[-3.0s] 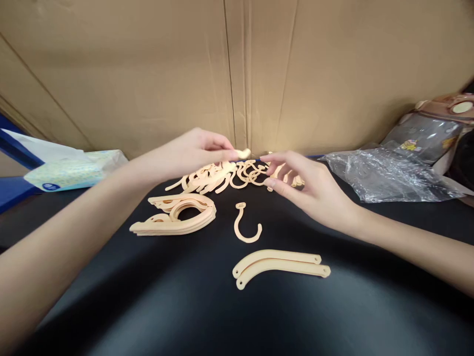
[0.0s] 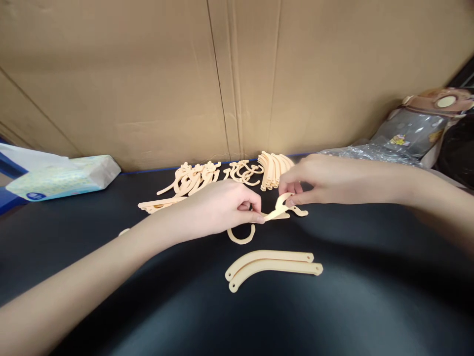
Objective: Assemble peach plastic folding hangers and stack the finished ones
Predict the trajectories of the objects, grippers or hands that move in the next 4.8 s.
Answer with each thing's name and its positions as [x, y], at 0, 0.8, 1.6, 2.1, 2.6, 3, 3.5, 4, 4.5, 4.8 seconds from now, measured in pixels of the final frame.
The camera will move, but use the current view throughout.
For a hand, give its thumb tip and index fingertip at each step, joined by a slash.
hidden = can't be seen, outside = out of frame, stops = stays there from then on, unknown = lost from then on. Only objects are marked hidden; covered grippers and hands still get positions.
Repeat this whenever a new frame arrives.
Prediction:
peach plastic hanger hook: [231, 235] [231, 235] [231, 235] [231, 235] [231, 235] [239, 235] [228, 225] [258, 253] [265, 264] [259, 252]
short notched peach hanger end piece: [278, 208] [281, 212] [282, 209] [283, 210] [274, 220] stops
left hand: [267, 219]/[254, 226] [263, 216]/[260, 217] [263, 214]/[265, 215] [264, 216]/[265, 215] [260, 201]/[261, 198] [245, 247]/[245, 245] [232, 243]/[231, 243] [251, 297]/[257, 292] [258, 310]/[264, 307] [248, 295]/[257, 294]
right hand: [291, 202]/[289, 204] [293, 213]/[297, 216] unknown

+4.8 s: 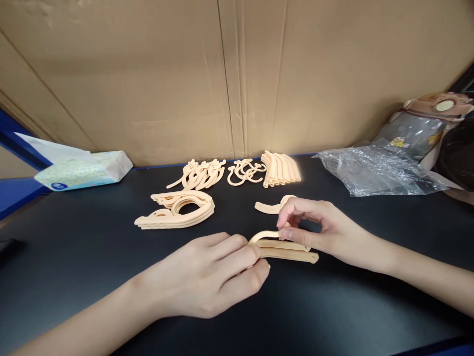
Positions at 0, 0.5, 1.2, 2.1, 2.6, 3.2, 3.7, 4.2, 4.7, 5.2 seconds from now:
peach plastic hanger hook: [261, 235] [268, 223] [279, 197] [276, 201] [279, 198] [282, 196] [285, 199] [286, 198] [285, 199] [281, 202]
long curved peach hanger arm: [276, 253] [276, 253] [276, 253] [289, 267] [237, 259] [216, 238] [240, 250] [241, 239] stops
left hand: [251, 269]/[259, 268] [248, 252]/[252, 252] [252, 269]/[249, 259] [258, 249]/[255, 249] [238, 212]/[244, 224] [242, 231]/[232, 238] [261, 257]/[257, 257] [252, 246]/[259, 244] stops
right hand: [279, 234]/[282, 236] [279, 257]/[283, 257] [280, 221]/[281, 226] [278, 222]/[277, 229] [279, 221]/[277, 227] [279, 225]/[285, 222] [278, 225]/[283, 216] [278, 216]/[282, 210] [278, 217]/[279, 209] [274, 224]/[274, 214]

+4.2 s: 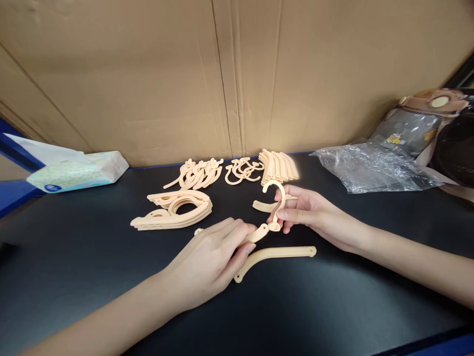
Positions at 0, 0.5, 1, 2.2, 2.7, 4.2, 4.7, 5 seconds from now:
right hand: [275, 214]/[279, 208] [275, 216]/[276, 207] [271, 222]/[271, 212] [269, 218]/[275, 212] [269, 217]/[283, 212] [273, 220]/[270, 198] [274, 222]/[274, 196] [275, 222]/[276, 197]

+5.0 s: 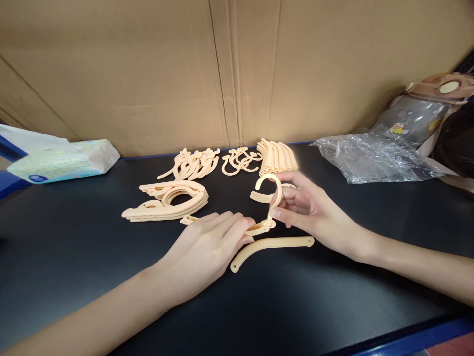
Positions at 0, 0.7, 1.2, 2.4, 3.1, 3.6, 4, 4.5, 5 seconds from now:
right hand: [272, 212]/[273, 186] [271, 208]/[266, 178] [272, 208]/[260, 181] [269, 207]/[271, 182] [272, 206]/[270, 180] [271, 207]/[268, 182] [269, 202]/[265, 178] [268, 206]/[262, 178] [269, 208]/[265, 177]

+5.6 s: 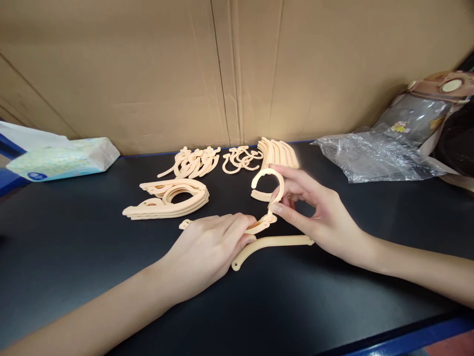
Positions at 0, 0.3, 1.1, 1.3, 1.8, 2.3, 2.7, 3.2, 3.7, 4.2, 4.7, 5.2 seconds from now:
peach plastic hanger hook: [281, 183] [280, 183] [277, 188] [278, 188] [266, 196] [251, 190] [243, 191] [239, 191] [248, 198] [244, 200] [244, 202] [249, 204]
long curved peach hanger arm: [230, 230] [230, 230] [231, 231] [231, 230] [201, 240] [211, 250] [206, 254] [204, 256] [207, 261] [200, 267] [201, 265] [206, 264]
long curved peach hanger arm: [271, 240] [271, 240] [271, 240] [271, 240] [271, 240] [271, 240] [274, 248] [278, 242] [281, 238] [282, 239] [284, 241] [283, 245]
left hand: [253, 235]/[253, 230] [253, 234]/[252, 231] [254, 230]/[251, 232] [254, 231]/[250, 229] [239, 226]/[246, 223] [248, 218]/[249, 220] [245, 215]/[246, 220] [246, 214]/[247, 223] [253, 224]/[251, 235] [250, 233]/[255, 238] [250, 239]/[256, 240] [252, 239]/[258, 241]
right hand: [275, 206]/[268, 170] [274, 206]/[267, 169] [270, 207]/[263, 178] [270, 208]/[265, 179] [267, 217]/[259, 189] [265, 257]/[259, 243] [264, 248]/[260, 249] [275, 236]/[271, 242] [265, 246]/[275, 239] [263, 246]/[282, 244] [263, 252]/[284, 250] [264, 258]/[280, 250]

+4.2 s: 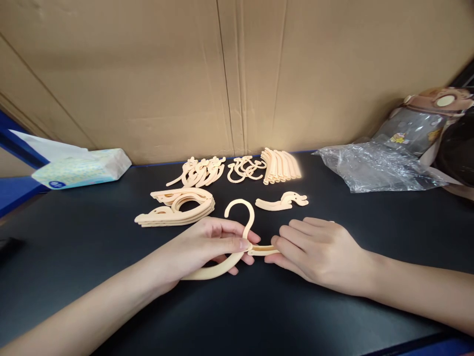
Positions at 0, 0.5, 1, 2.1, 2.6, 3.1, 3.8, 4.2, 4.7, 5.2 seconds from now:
peach plastic hanger hook: [251, 210] [251, 211] [256, 213] [268, 212] [269, 214] [273, 217] [270, 207] [278, 218] [287, 223] [286, 224]
long curved peach hanger arm: [212, 272] [213, 271] [217, 269] [222, 268] [211, 267] [208, 255] [245, 263] [272, 251] [294, 245] [296, 247]
long curved peach hanger arm: [287, 247] [289, 250] [289, 253] [288, 260] [286, 255] [281, 229] [276, 205] [281, 210] [285, 217] [287, 217]
left hand: [257, 241]/[262, 246] [257, 246]/[262, 248] [259, 247]/[265, 249] [259, 239]/[269, 244] [260, 242]/[258, 266] [261, 252]/[243, 264] [268, 272]/[261, 257] [257, 252]/[265, 248] [253, 251]/[272, 245] [262, 274]/[275, 250]
right hand: [269, 254]/[287, 252] [270, 259]/[290, 258] [271, 266]/[286, 258] [271, 264]/[288, 263] [272, 262]/[291, 261] [279, 249]/[286, 234] [283, 229]/[279, 228] [294, 212]/[288, 214] [297, 214]/[288, 218] [304, 202]/[311, 200]

